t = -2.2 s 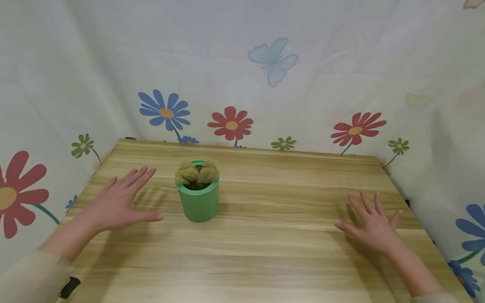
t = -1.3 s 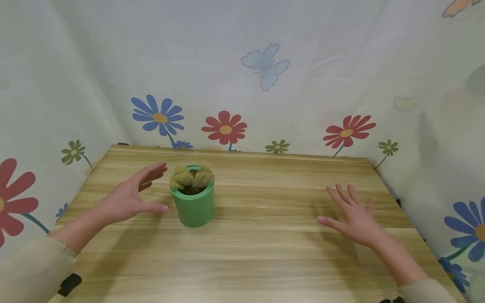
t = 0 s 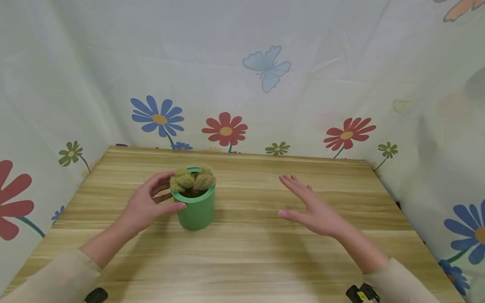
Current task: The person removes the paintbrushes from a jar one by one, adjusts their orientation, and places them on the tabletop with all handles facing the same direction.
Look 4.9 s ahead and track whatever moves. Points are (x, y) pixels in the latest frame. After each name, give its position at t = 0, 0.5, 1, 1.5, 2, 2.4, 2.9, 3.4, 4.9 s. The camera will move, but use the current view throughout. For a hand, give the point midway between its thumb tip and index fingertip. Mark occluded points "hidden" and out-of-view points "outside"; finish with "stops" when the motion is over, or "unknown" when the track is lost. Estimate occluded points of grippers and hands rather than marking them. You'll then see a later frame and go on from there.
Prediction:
wide yellow-handled paintbrush: (202, 183) (202, 183) (202, 183) (202, 183) (199, 187) (198, 187) (201, 184) (218, 164) (249, 206)
right hand: (274, 193) (241, 188) (216, 181) (204, 181) (202, 184) (200, 184) (206, 168) (235, 138) (249, 177)

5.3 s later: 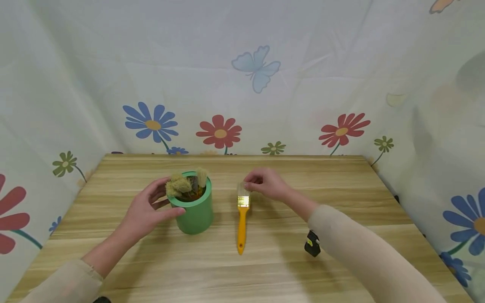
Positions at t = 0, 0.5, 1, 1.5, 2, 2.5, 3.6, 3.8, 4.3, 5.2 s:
narrow yellow-handled paintbrush: (201, 182) (201, 182) (201, 182) (201, 182) (201, 182) (201, 182) (201, 182) (201, 181) (201, 180) (204, 172)
right hand: (241, 185) (238, 188) (236, 189) (233, 188) (234, 179) (226, 168) (193, 174) (193, 175) (192, 171) (198, 151)

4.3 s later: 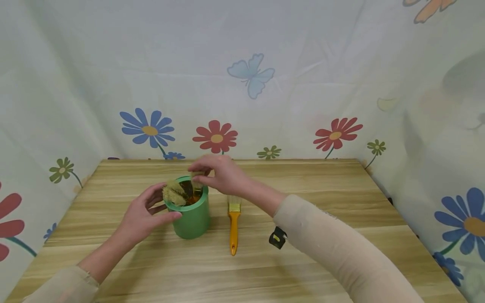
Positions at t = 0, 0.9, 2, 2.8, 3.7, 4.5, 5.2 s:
narrow yellow-handled paintbrush: (197, 184) (200, 176) (250, 190) (255, 211) (257, 219) stops
right hand: (188, 176) (194, 155) (243, 165) (246, 185) (246, 190) stops

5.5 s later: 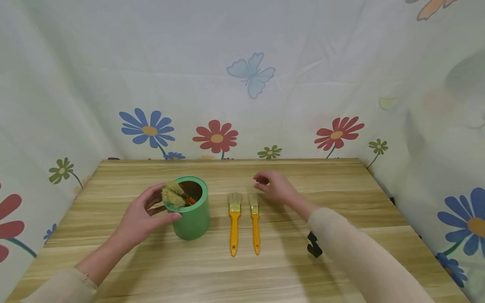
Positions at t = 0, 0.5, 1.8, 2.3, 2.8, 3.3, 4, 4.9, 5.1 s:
right hand: (250, 182) (246, 172) (198, 183) (184, 188) (178, 184) (172, 183) (176, 177) (171, 179) (171, 178)

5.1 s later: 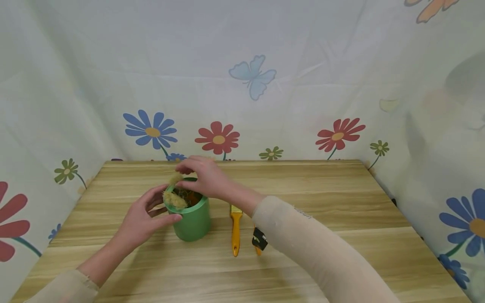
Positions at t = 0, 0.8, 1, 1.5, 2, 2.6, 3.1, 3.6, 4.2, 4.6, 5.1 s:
medium yellow-handled paintbrush: (179, 184) (189, 186) (191, 186) (204, 169) (239, 167) (272, 188) (279, 207) (278, 215) (277, 219) stops
right hand: (174, 178) (181, 174) (185, 167) (206, 145) (242, 144) (270, 164) (275, 182) (272, 187) (270, 191) (267, 193) (266, 196)

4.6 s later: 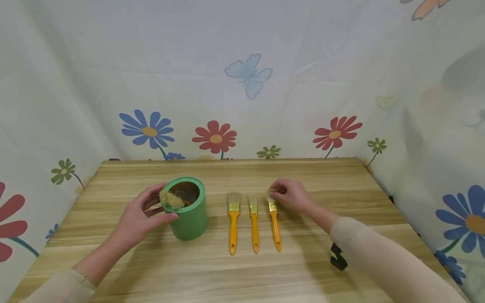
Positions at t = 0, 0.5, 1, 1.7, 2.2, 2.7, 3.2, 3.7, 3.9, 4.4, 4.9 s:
right hand: (265, 192) (264, 195) (265, 194) (265, 193) (267, 191) (264, 184) (244, 176) (222, 172) (216, 172) (193, 176) (183, 181)

